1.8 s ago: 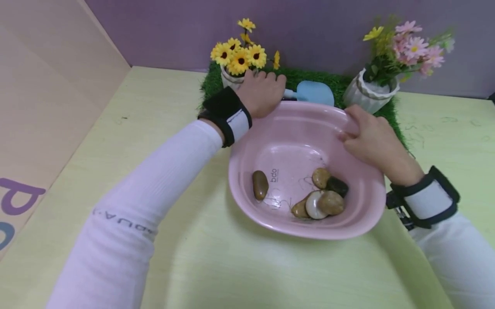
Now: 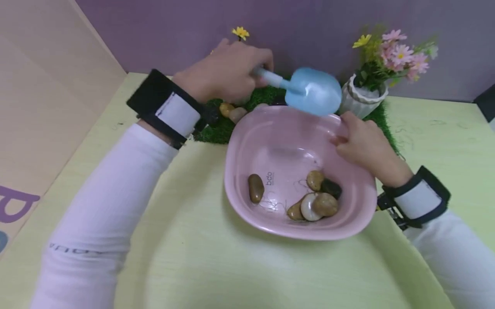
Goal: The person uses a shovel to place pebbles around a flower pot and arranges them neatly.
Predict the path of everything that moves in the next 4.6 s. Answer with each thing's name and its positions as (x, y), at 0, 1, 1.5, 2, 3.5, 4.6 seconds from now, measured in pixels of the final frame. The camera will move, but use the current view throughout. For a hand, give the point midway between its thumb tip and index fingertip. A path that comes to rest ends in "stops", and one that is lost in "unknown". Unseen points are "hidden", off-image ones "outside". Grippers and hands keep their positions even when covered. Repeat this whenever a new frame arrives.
light blue plastic shovel: (309, 90) (295, 173) (296, 173) (297, 175) (297, 183) (294, 184)
white oval pebble: (309, 207) (309, 207) (309, 207) (309, 207) (320, 205) (314, 207)
left hand: (267, 82) (280, 144) (286, 152) (284, 153) (282, 165) (284, 166)

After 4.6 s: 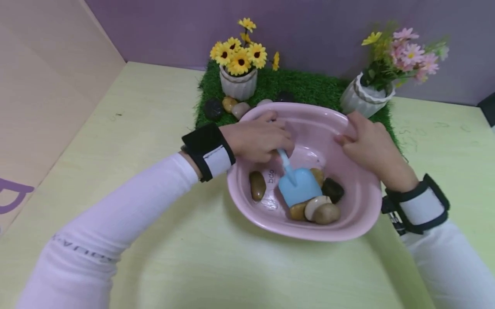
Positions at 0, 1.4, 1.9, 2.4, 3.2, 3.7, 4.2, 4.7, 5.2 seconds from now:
light blue plastic shovel: (298, 184) (303, 180) (304, 183) (310, 182) (312, 180) (313, 172) (316, 148) (313, 117) (312, 95)
white oval pebble: (316, 207) (324, 202) (318, 207) (328, 204) (324, 201) (328, 193) (335, 165) (337, 129) (337, 99)
long flat tan pebble: (301, 211) (306, 195) (302, 198) (312, 195) (312, 189) (313, 182) (317, 156) (317, 126) (318, 102)
left hand: (288, 165) (288, 158) (290, 165) (293, 164) (294, 160) (294, 152) (294, 127) (287, 107) (280, 92)

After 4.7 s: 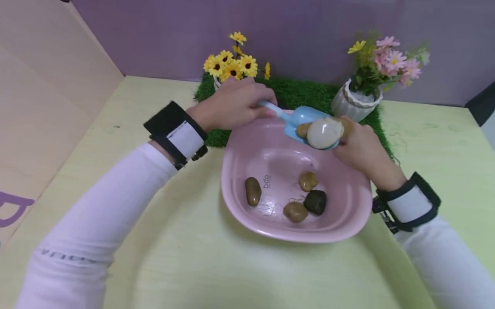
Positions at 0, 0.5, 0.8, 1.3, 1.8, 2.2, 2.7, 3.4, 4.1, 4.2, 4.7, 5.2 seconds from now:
light blue plastic shovel: (302, 123) (300, 102) (298, 92) (295, 87) (301, 92) (304, 90) (303, 98) (305, 99) (303, 105) (303, 105) (304, 107) (310, 104)
white oval pebble: (324, 133) (324, 104) (322, 91) (318, 86) (323, 92) (326, 92) (330, 105) hidden hidden hidden hidden hidden
long flat tan pebble: (306, 130) (306, 108) (304, 97) (302, 92) (308, 96) (311, 94) (313, 101) (322, 103) (318, 112) (319, 112) (315, 112) (324, 113)
left hand: (277, 114) (270, 100) (266, 94) (264, 90) (274, 91) (278, 88) (280, 91) (281, 92) (285, 100) (285, 101) (288, 104) (290, 96)

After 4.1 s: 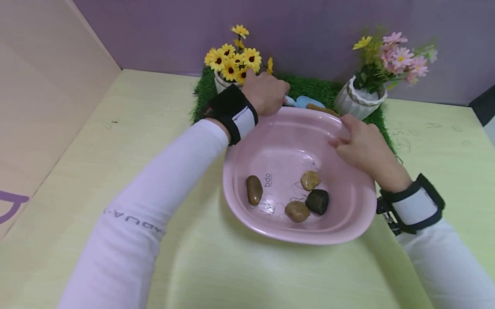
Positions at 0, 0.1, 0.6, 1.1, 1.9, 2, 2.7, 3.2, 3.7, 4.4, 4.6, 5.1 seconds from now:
light blue plastic shovel: (306, 102) (307, 102) (308, 104) (314, 101) (316, 99) (315, 97) (325, 84) (305, 129) (302, 149) (307, 164) (307, 166) (303, 185)
round yellowish pebble: (311, 180) (311, 180) (311, 180) (311, 180) (311, 180) (311, 180) (311, 180) (311, 180) (311, 180) (317, 180) (316, 183) (311, 202)
black pebble: (317, 202) (317, 202) (317, 202) (317, 202) (317, 202) (317, 202) (317, 202) (317, 202) (317, 202) (317, 202) (317, 202) (316, 215)
left hand: (288, 96) (288, 98) (292, 101) (294, 92) (292, 91) (290, 91) (286, 72) (281, 100) (289, 121) (294, 140) (294, 142) (293, 155)

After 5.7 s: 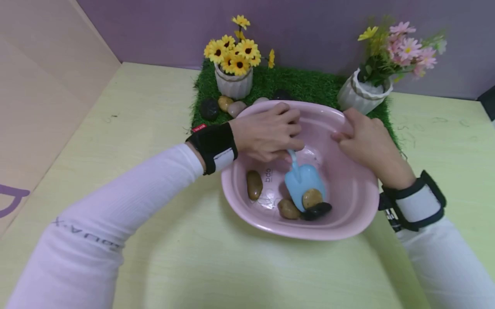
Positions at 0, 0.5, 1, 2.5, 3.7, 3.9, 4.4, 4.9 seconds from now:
light blue plastic shovel: (304, 183) (307, 181) (310, 187) (325, 173) (325, 122) (321, 110) (301, 84) (284, 77)
round yellowish pebble: (312, 198) (318, 197) (319, 198) (336, 178) (339, 126) (335, 114) (313, 86) (294, 77)
black pebble: (317, 211) (324, 211) (329, 208) (354, 196) (364, 139) (361, 123) (336, 89) (315, 77)
left hand: (295, 155) (297, 155) (299, 160) (305, 150) (298, 102) (293, 93) (272, 78) (256, 74)

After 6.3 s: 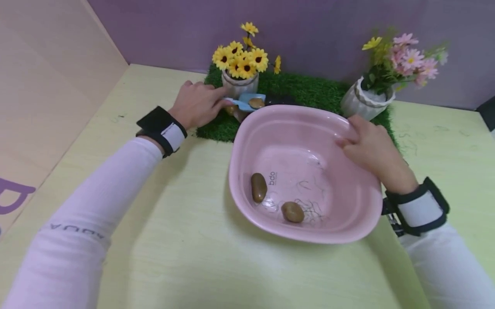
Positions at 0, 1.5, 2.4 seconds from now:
light blue plastic shovel: (247, 102) (253, 102) (298, 84)
left hand: (231, 99) (229, 102) (257, 86)

